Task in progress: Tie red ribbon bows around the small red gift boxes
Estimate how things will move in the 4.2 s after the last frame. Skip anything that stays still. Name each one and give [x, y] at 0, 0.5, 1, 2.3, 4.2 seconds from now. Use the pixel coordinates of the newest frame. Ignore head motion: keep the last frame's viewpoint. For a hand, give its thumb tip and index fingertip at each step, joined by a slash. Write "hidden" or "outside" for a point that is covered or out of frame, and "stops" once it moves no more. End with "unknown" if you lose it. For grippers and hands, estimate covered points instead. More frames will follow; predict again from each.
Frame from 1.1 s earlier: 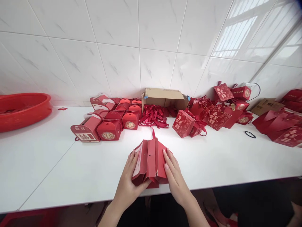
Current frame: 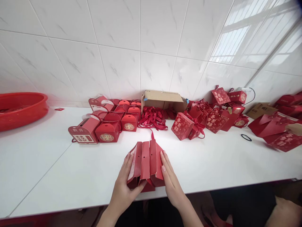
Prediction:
red tapered gift box with pink label: [135, 164] [135, 165] [135, 169] [126, 165] [125, 157]
red tapered gift box: [146, 165] [146, 166] [147, 170] [139, 165] [142, 157]
red tapered gift box: [157, 165] [157, 165] [157, 166] [155, 162] [160, 155]
left hand: [143, 179]/[133, 155] [143, 180]/[132, 156] [143, 182]/[133, 158] [136, 179]/[125, 157] [128, 195]/[127, 190]

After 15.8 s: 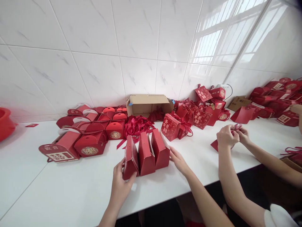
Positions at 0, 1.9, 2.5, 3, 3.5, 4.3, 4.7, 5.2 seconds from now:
red tapered gift box with pink label: [131, 158] [150, 154] [161, 156] [167, 152] [178, 147] [182, 145] [187, 142] [194, 140]
red tapered gift box: [146, 154] [167, 151] [167, 151] [185, 149] [195, 143] [198, 141] [203, 138] [209, 135]
red tapered gift box: hidden [182, 147] [182, 147] [197, 144] [206, 138] [209, 136] [213, 134] [218, 131]
left hand: [135, 170]/[126, 159] [152, 171]/[147, 156] [158, 165]/[157, 158] [142, 172]/[135, 160] [95, 192]/[87, 186] [97, 197]/[91, 188] stops

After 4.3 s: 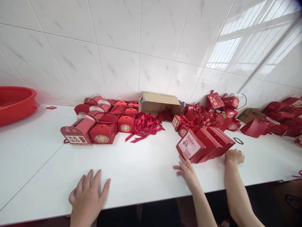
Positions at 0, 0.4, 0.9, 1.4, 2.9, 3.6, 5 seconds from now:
red tapered gift box with pink label: [191, 147] [196, 145] [202, 144] [206, 145] [206, 145] [206, 145] hidden
red tapered gift box: [208, 145] [213, 144] [219, 141] [222, 141] hidden hidden hidden
red tapered gift box: [220, 142] [225, 141] [230, 139] [233, 138] hidden hidden hidden
small red gift box with gold emblem: [104, 132] [104, 132] [104, 132] [103, 132] [123, 177] [128, 177] [133, 179]
red satin ribbon: hidden hidden hidden hidden [146, 135] [231, 108] [162, 180]
left hand: [105, 181]/[100, 172] [105, 182]/[100, 173] [105, 182]/[100, 174] [111, 143]/[91, 135] [118, 194]/[113, 170] [121, 191]/[117, 166] [130, 163]/[135, 162]
right hand: [180, 161]/[183, 152] [184, 156]/[188, 149] [190, 152]/[192, 147] [187, 157]/[192, 150] [160, 131]/[159, 133] [249, 91]/[237, 90] [141, 159]/[136, 155]

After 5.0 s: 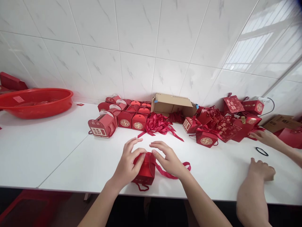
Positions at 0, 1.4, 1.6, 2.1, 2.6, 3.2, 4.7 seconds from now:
small red gift box with gold emblem: [144, 168] [148, 165] [150, 166] [151, 167] [152, 168] stops
red satin ribbon: [171, 173] [183, 166] [160, 170] [160, 174] [162, 174] [151, 162] [156, 158]
left hand: [143, 154]/[147, 154] [137, 162]/[135, 157] [137, 161]/[136, 156] [139, 165]/[138, 159] [142, 152]/[141, 157] [132, 154]/[131, 153] [137, 151]/[124, 157]
right hand: [153, 152]/[149, 148] [200, 145]/[198, 148] [156, 154]/[156, 158] [148, 157]/[147, 161] [149, 155]/[148, 159] [165, 161]/[164, 156] [176, 160]/[176, 161]

